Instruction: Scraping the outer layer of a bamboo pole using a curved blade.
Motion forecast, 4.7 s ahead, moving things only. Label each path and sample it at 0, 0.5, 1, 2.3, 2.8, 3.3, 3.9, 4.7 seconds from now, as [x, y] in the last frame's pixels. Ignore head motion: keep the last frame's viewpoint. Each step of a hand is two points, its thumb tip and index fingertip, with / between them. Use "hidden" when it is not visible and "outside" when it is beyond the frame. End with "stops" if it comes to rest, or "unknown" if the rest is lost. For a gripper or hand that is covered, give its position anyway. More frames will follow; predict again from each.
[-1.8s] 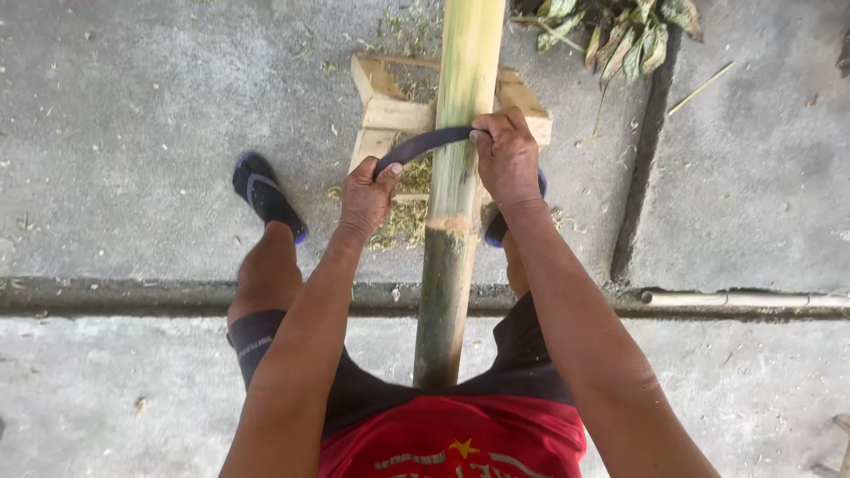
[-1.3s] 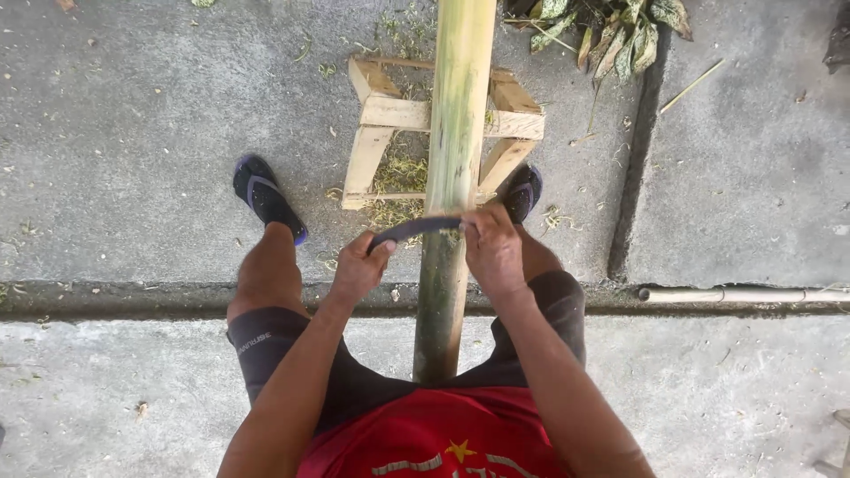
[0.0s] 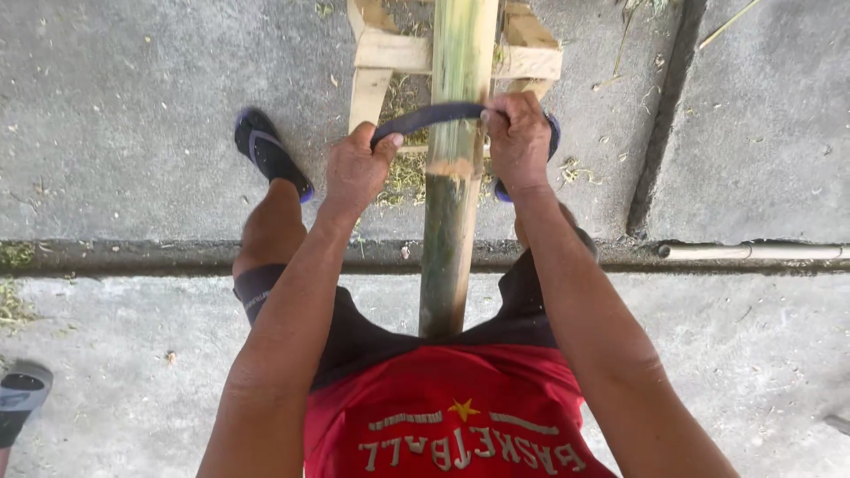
curved metal blade: [428, 116] [420, 168] [415, 169] [342, 176] [394, 160] [425, 156] [437, 197] [431, 155]
thick bamboo pole: [454, 165] [454, 165] [454, 165] [454, 165] [444, 175] [443, 183] [443, 189] [438, 189]
left hand: [398, 137]/[381, 147] [395, 186]/[384, 196] [391, 184]/[380, 197] [346, 216]/[346, 228] [377, 187]/[377, 201] [408, 185]/[405, 193] [403, 187]/[404, 191] [408, 171]/[401, 185]
right hand: [491, 109]/[490, 112] [484, 161]/[485, 165] [486, 165]/[481, 172] [477, 183]/[502, 150] [406, 257]/[465, 227] [407, 268]/[466, 244] stops

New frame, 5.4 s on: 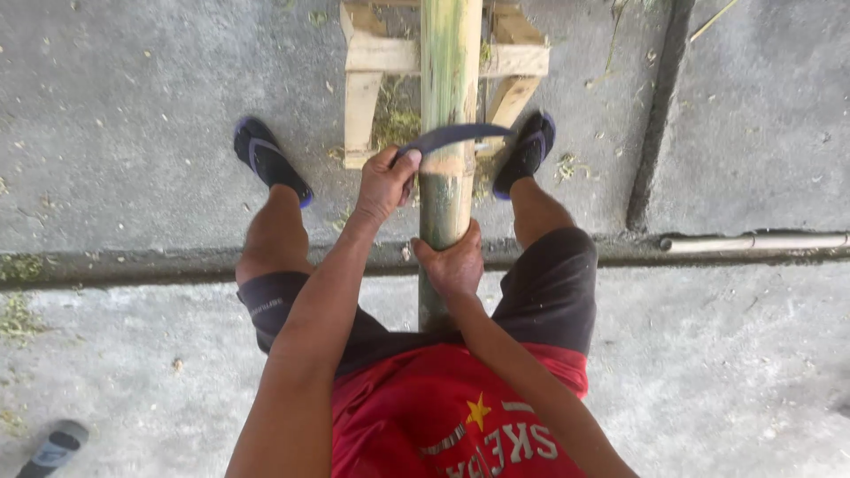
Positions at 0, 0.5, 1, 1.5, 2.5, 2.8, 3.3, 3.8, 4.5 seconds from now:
curved metal blade: [441, 137] [446, 167] [448, 159] [455, 158] [451, 192] [308, 162] [313, 129] [332, 128] [309, 183]
thick bamboo pole: [448, 165] [445, 155] [444, 146] [446, 145] [449, 157] [449, 142] [441, 102] [460, 117] [437, 132]
left hand: [420, 159]/[419, 171] [416, 163]/[413, 175] [421, 160]/[411, 168] [432, 169]/[412, 171] [418, 189]/[414, 198] [306, 202]/[310, 210] [309, 161]/[316, 175] [325, 157]/[328, 175] [310, 219]/[316, 232]
right hand: [414, 240]/[470, 215] [418, 239]/[475, 210] [415, 241]/[470, 213] [417, 239]/[472, 212] [418, 236]/[476, 210] [428, 211]/[484, 192] outside outside [425, 194]/[427, 151]

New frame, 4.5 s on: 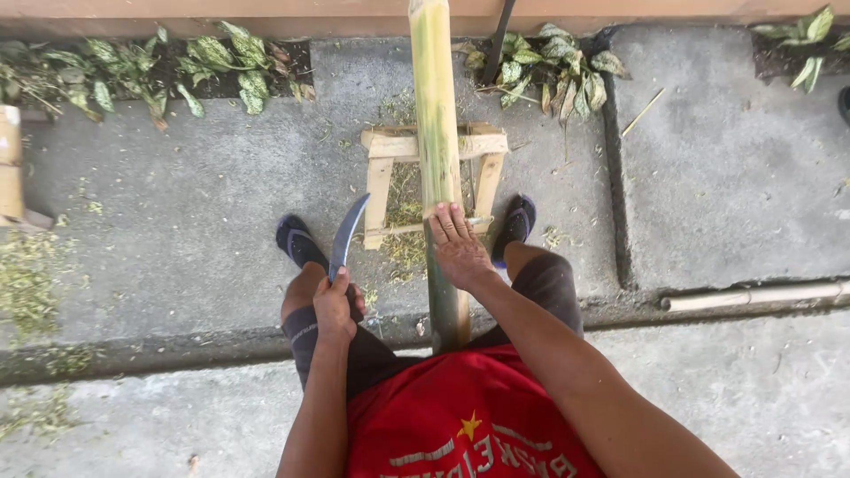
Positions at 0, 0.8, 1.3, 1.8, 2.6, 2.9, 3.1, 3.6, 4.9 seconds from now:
curved metal blade: [343, 239] [386, 198] [357, 206] [380, 230] [393, 245] [394, 254] [390, 244] [390, 240] [439, 211]
thick bamboo pole: [442, 197] [431, 148] [436, 151] [433, 163] [429, 175] [429, 188] [428, 180] [431, 184] [433, 170]
left hand: [342, 267]/[346, 279] [383, 228]/[384, 233] [362, 240]/[362, 245] [379, 258]/[381, 263] [393, 262]/[394, 266] [394, 269]/[394, 274] [389, 261]/[390, 268] [391, 257]/[390, 263] [406, 225]/[409, 203]
right hand: [435, 246]/[435, 212] [426, 273]/[463, 234] [431, 287]/[465, 255] [437, 264]/[440, 240] [418, 255]/[433, 235] [419, 266]/[446, 245] [418, 255]/[435, 239] [419, 254]/[445, 233] [418, 249]/[466, 227]

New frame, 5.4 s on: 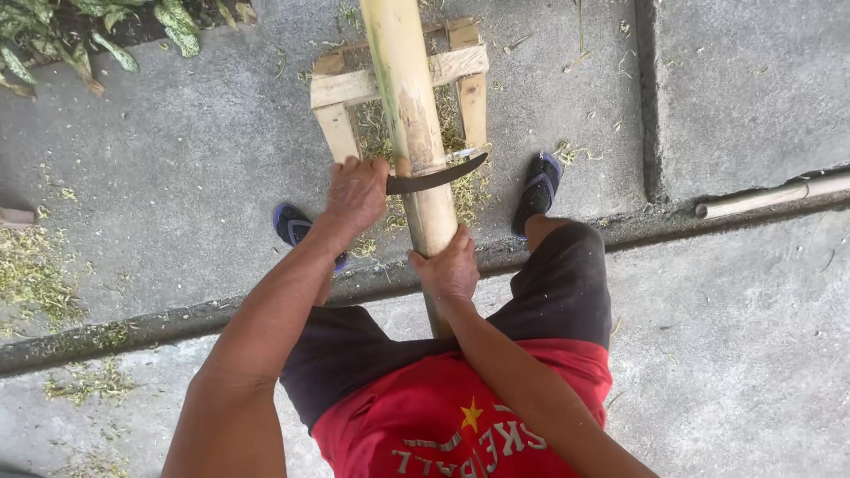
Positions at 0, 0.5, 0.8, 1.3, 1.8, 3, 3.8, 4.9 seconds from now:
curved metal blade: [430, 181] [427, 206] [424, 159] [438, 180] [434, 190] [424, 222] [424, 209] [441, 201]
left hand: [375, 183]/[377, 180] [390, 185]/[394, 184] [374, 160]/[372, 165] [383, 186]/[386, 164] [385, 201]/[382, 197] [378, 192]/[381, 192] [381, 187]/[384, 187] [388, 195]/[389, 190]

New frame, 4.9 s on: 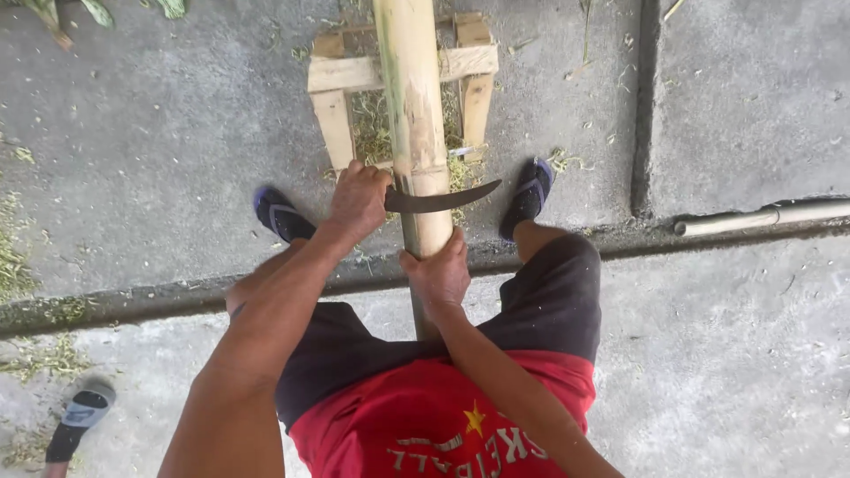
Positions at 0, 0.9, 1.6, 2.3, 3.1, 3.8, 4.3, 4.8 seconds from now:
curved metal blade: [436, 203] [424, 187] [427, 213] [424, 180] [424, 192] [425, 210] [430, 201] [431, 208]
left hand: [382, 194]/[383, 189] [376, 177]/[380, 179] [385, 185]/[393, 169] [373, 186]/[386, 164] [387, 208]/[380, 183] [375, 213]/[370, 190] [380, 197]/[374, 193] [375, 193]/[383, 166]

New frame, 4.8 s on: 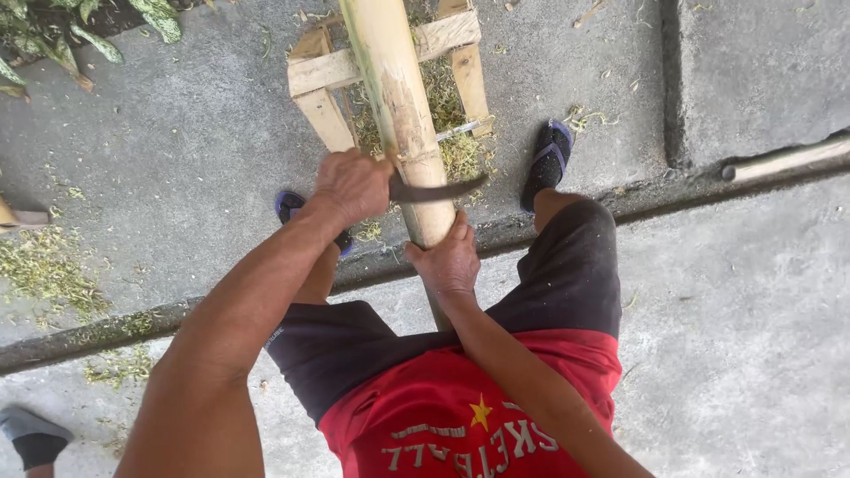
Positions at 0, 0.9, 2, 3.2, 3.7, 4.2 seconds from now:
curved metal blade: [430, 194] [437, 191] [422, 169] [440, 195] [442, 212] [422, 166]
left hand: [370, 185]/[376, 157] [385, 197]/[382, 193] [372, 177]/[369, 180] [385, 184]/[380, 186] [391, 190]/[391, 193] [376, 176]/[374, 173]

